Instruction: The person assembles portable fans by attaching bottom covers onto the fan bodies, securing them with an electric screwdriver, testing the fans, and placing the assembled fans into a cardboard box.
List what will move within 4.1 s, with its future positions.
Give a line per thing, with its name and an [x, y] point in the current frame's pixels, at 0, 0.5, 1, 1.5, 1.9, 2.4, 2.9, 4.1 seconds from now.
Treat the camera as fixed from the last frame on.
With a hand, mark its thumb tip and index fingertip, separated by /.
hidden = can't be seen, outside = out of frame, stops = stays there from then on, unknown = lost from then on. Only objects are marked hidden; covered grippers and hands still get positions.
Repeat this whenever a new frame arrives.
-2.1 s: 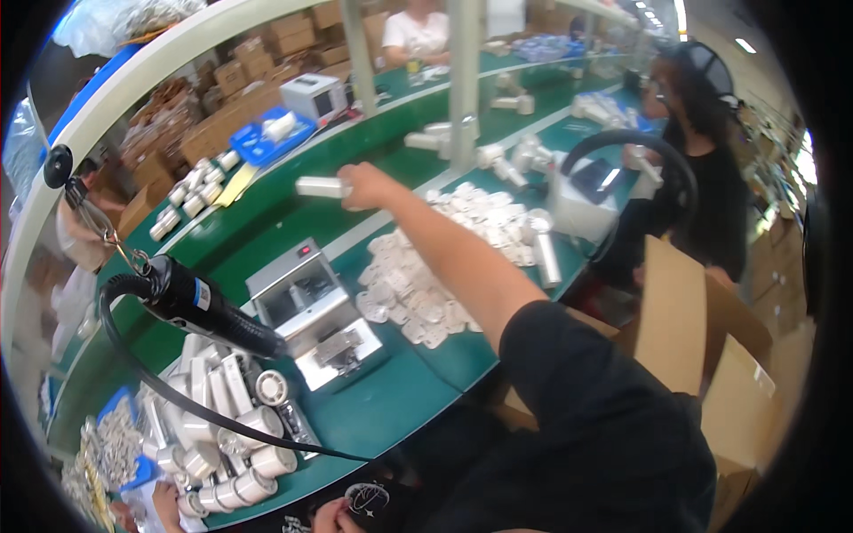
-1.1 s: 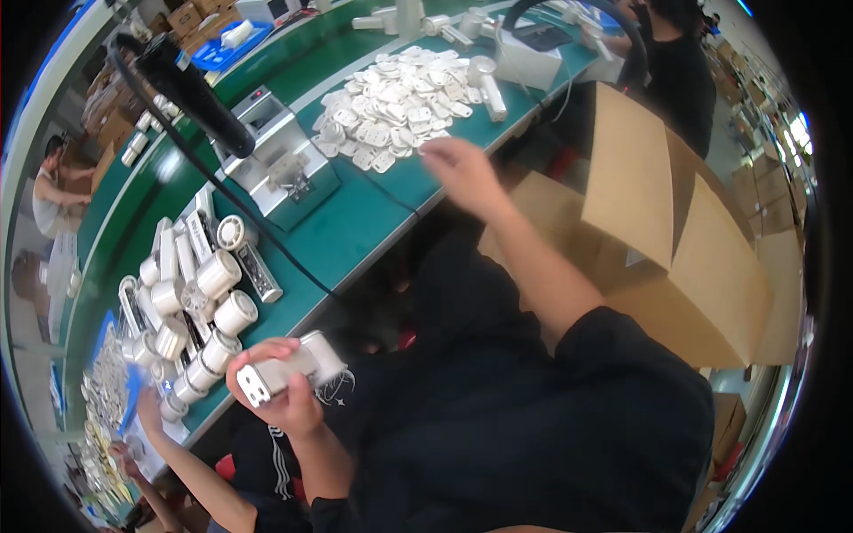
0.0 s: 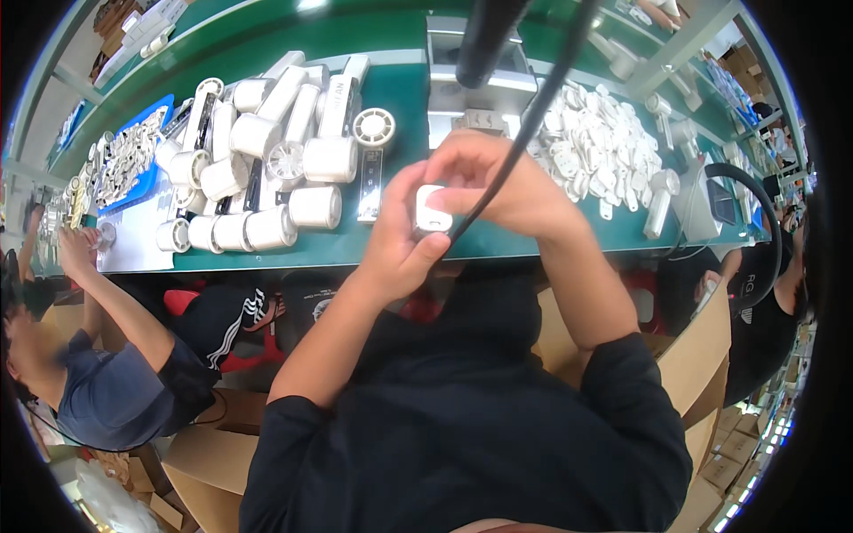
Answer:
white handheld fan: [429, 227] [436, 226] [441, 209] [441, 208] [443, 208] [453, 210] [466, 211] [455, 213]
white bottom cover: [433, 208] [437, 214] [441, 197] [442, 196] [444, 196] [456, 197] [471, 196] [459, 199]
black electric screwdriver: [488, 33] [502, 40] [534, 61] [541, 68] [558, 76] [553, 79] [584, 90] [595, 88]
left hand: [447, 241]/[420, 164] [436, 234]/[437, 181] [446, 213]/[438, 171] [454, 221]/[439, 170] [455, 221]/[440, 169] [470, 220]/[451, 173] [485, 218]/[465, 171] [473, 224]/[450, 165]
right hand: [435, 206]/[435, 186] [492, 19]/outside [514, 24]/[510, 34] [506, 48]/[510, 45] [533, 39]/[533, 27] [523, 56]/[523, 49] [653, 32]/outside [651, 149]/[634, 74]

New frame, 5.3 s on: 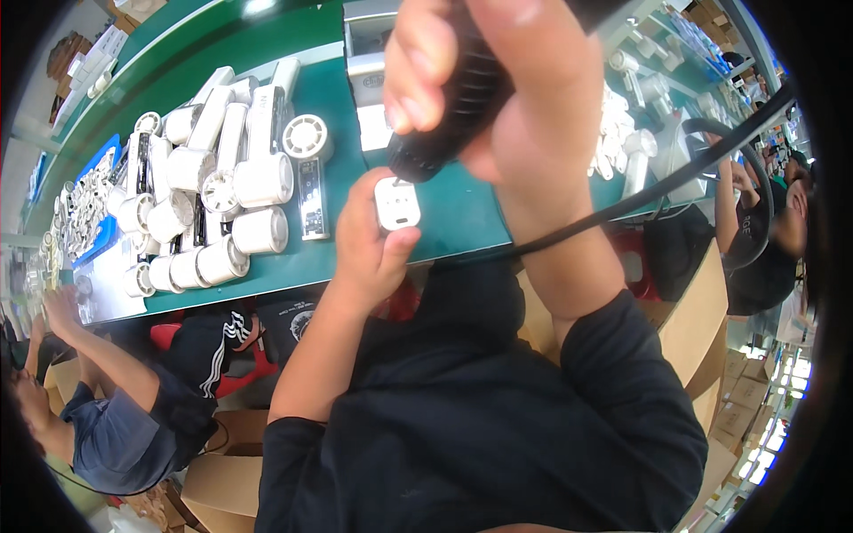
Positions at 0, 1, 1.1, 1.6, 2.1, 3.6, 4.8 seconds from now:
white handheld fan: [393, 217] [356, 375] [344, 377] outside [290, 519] [314, 495] hidden
white bottom cover: [397, 203] [338, 359] [335, 365] outside [265, 519] hidden hidden
black electric screwdriver: [486, 67] outside stops
left hand: [422, 233]/[398, 176] [354, 385]/[327, 322] [351, 392]/[318, 331] outside/[193, 512] [270, 512]/[277, 516] [325, 492]/[329, 493] [302, 280]/[302, 273]
right hand: outside [475, 171]/[479, 168] [489, 161]/[492, 158] [508, 100]/[511, 93] [531, 76]/[532, 70] [534, 82]/[537, 76] [534, 73]/[532, 53]

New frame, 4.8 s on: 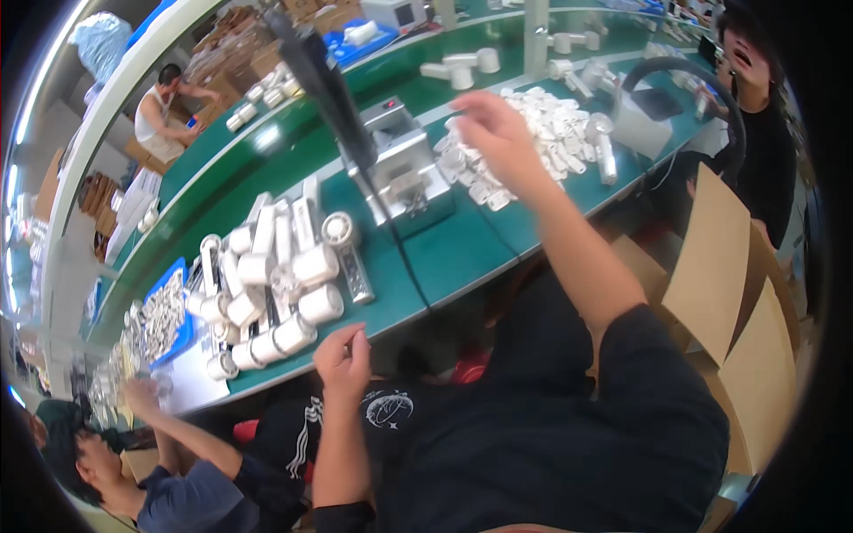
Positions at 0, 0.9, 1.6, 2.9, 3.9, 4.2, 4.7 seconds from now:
white handheld fan: [449, 75] [426, 76] [448, 237] [417, 235] [411, 247] [399, 255] [388, 260]
white bottom cover: hidden hidden hidden hidden [393, 237] [369, 245] [374, 265]
black electric screwdriver: [327, 93] [327, 93] [327, 93] [327, 93] [327, 93] [310, 95] [382, 82]
left hand: [360, 335]/[359, 329] [416, 324]/[412, 324] [427, 273]/[403, 212] [434, 245]/[404, 207] [399, 250]/[390, 221] [376, 253]/[366, 225] [384, 272]/[370, 242]
right hand: [459, 124]/[453, 111] [432, 83]/[433, 79] [463, 266]/[438, 239] [521, 201]/[522, 180] [396, 235]/[400, 216] [305, 155]/[309, 84] [359, 134]/[368, 111]

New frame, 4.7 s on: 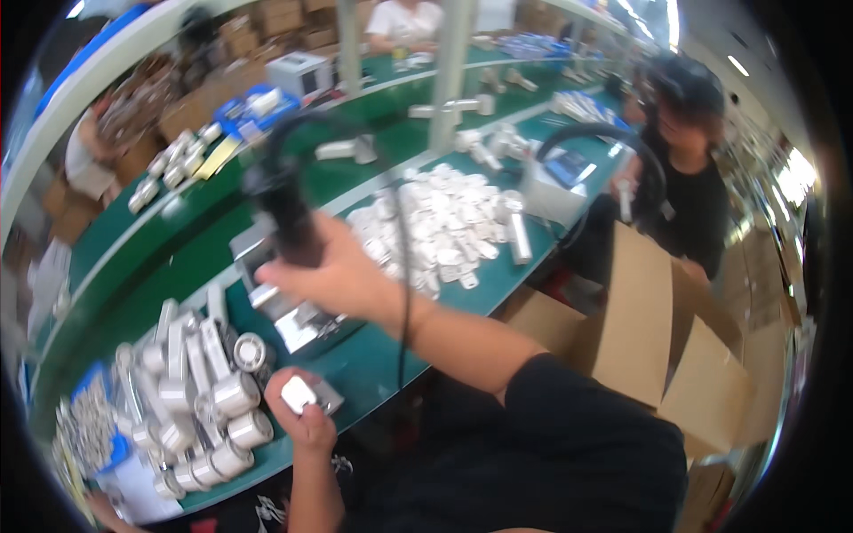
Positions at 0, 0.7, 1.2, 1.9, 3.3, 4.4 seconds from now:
white handheld fan: [313, 396] [315, 386] [311, 385] [323, 374] [312, 387] [326, 375]
white bottom cover: [299, 394] [308, 375] [304, 376] [322, 364] [302, 377] [323, 363]
black electric screwdriver: [287, 213] [304, 246] [315, 246] [275, 313] [310, 243] [282, 295]
left hand: [311, 405]/[289, 366] [322, 391]/[298, 351] [319, 393]/[293, 351] [340, 373]/[310, 342] [318, 392]/[292, 351] [342, 375]/[312, 345]
right hand: [264, 274]/[272, 239] [276, 272]/[277, 249] [284, 268]/[284, 244] [230, 303]/[231, 238] [272, 265]/[282, 245] [201, 299]/[214, 251]

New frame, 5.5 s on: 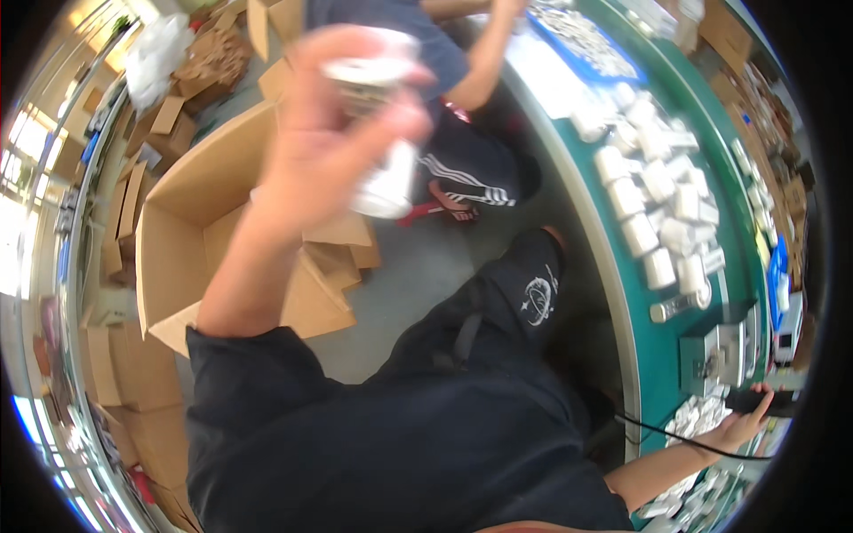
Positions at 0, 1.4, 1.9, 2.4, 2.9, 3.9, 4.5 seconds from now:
white handheld fan: hidden hidden hidden [769, 369] [753, 343] [669, 329] [668, 355]
black electric screwdriver: [760, 401] [747, 354] [775, 379] [795, 357] stops
left hand: [397, 118]/[373, 39] [221, 210]/[224, 218] [338, 49]/[331, 62] [639, 353]/[636, 350] [636, 360]/[637, 356] [677, 352]/[702, 329] [681, 377]/[696, 365]
right hand: [769, 395]/[775, 384] [763, 347]/[766, 345] [740, 365]/[752, 362] [784, 381]/[782, 371] [746, 354]/[759, 355] [669, 452]/[670, 453] [701, 376]/[708, 367]

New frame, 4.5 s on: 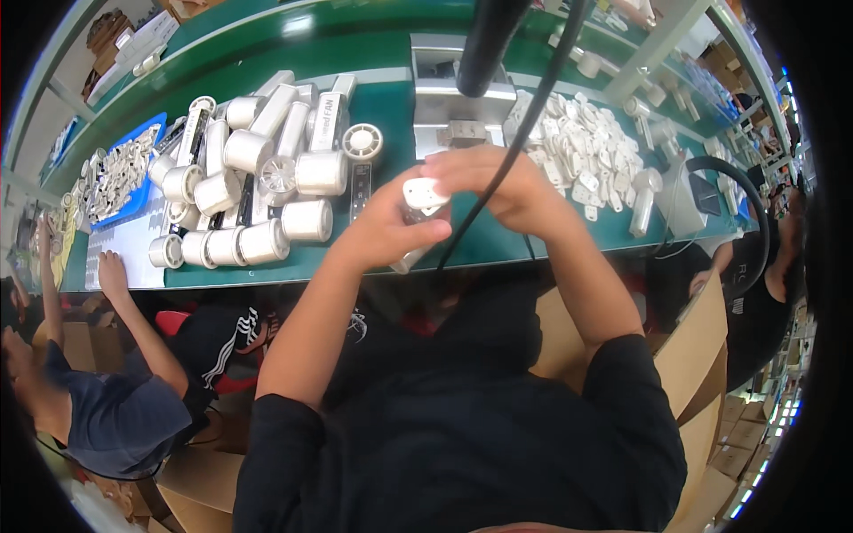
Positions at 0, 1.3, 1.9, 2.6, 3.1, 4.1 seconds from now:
white handheld fan: [418, 229] [412, 219] [418, 218] [448, 214] [436, 211] [427, 213]
white bottom cover: [425, 193] [408, 194] [415, 192] [458, 199] [443, 197] [436, 197]
black electric screwdriver: [490, 37] [507, 63] [507, 68] [554, 101] [532, 114] [572, 89]
left hand: [447, 229]/[448, 186] [418, 220]/[411, 168] [428, 217]/[418, 168] [473, 221]/[457, 178] [463, 218]/[446, 174] [453, 219]/[434, 172]
right hand: [460, 194]/[445, 188] [465, 61]/[476, 44] [468, 69]/[478, 49] [519, 43]/[533, 18] [504, 48]/[516, 22] [546, 47]/[546, 19]

